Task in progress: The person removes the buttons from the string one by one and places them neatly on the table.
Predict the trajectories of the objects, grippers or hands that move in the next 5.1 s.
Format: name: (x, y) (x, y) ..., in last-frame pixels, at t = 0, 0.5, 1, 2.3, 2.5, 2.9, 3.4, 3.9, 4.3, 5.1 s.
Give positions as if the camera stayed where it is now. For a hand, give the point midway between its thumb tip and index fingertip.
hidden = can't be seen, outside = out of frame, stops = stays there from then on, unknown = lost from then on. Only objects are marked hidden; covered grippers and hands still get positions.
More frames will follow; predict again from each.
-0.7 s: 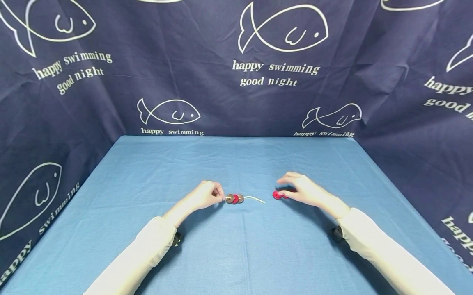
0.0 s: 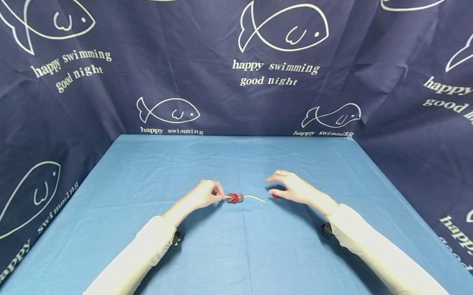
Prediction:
right hand: (273, 187) (267, 188) (260, 189) (250, 193) (247, 194) (244, 196) stops

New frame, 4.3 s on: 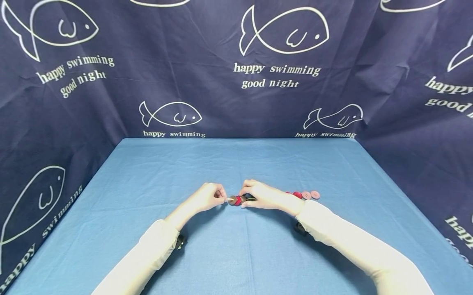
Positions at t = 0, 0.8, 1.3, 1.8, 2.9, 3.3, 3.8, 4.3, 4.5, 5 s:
brown button: (243, 199) (243, 199) (244, 197) (245, 197) (252, 196) (254, 196) (257, 196) stops
right hand: (245, 203) (246, 201) (246, 201) (249, 200) (256, 199) (257, 198) (259, 199) (261, 199) stops

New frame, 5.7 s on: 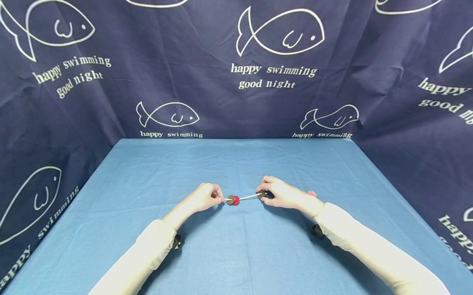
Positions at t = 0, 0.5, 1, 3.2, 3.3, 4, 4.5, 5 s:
brown button: (261, 194) (263, 195) (265, 195) (270, 193) (271, 193) (273, 190) stops
right hand: (264, 197) (266, 197) (267, 198) (274, 194) (274, 194) (276, 192) (277, 193) (280, 194)

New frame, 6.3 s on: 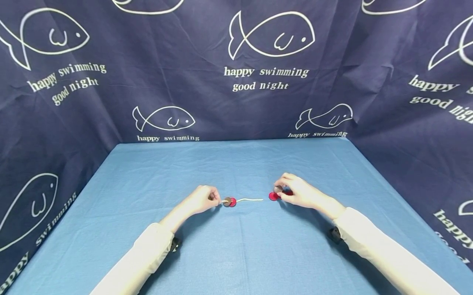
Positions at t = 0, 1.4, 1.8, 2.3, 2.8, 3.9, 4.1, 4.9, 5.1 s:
brown button: (278, 190) (285, 191) (287, 191) (290, 190) (292, 190) (300, 190) (301, 191) (306, 192) (308, 192)
right hand: (282, 191) (289, 193) (292, 193) (295, 192) (297, 192) (305, 192) (306, 192) (311, 194) (313, 193)

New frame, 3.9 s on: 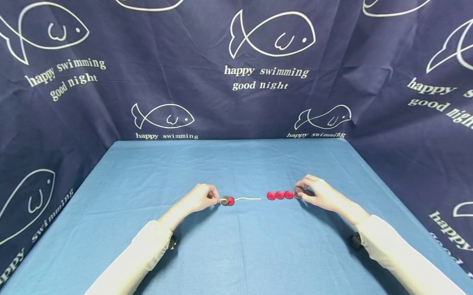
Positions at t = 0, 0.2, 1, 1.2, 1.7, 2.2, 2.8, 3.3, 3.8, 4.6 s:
brown button: (299, 190) (299, 191) (305, 192) (306, 192) (310, 192) (312, 191) (314, 191) (313, 192) (313, 191) hidden
right hand: (303, 191) (305, 192) (309, 194) (311, 193) (314, 192) (317, 192) (319, 194) (319, 195) (317, 192) (303, 189)

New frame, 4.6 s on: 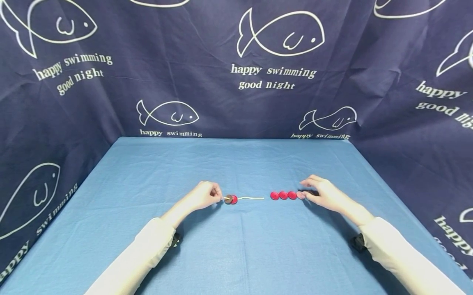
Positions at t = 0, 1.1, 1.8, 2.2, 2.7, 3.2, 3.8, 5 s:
pale yellow string: (245, 197) (245, 197) (244, 197) (244, 197) (243, 197) (242, 197) (239, 197) (224, 199)
right hand: (307, 190) (285, 189) (272, 191) (266, 191) (258, 191) (252, 191) (245, 193) (236, 200)

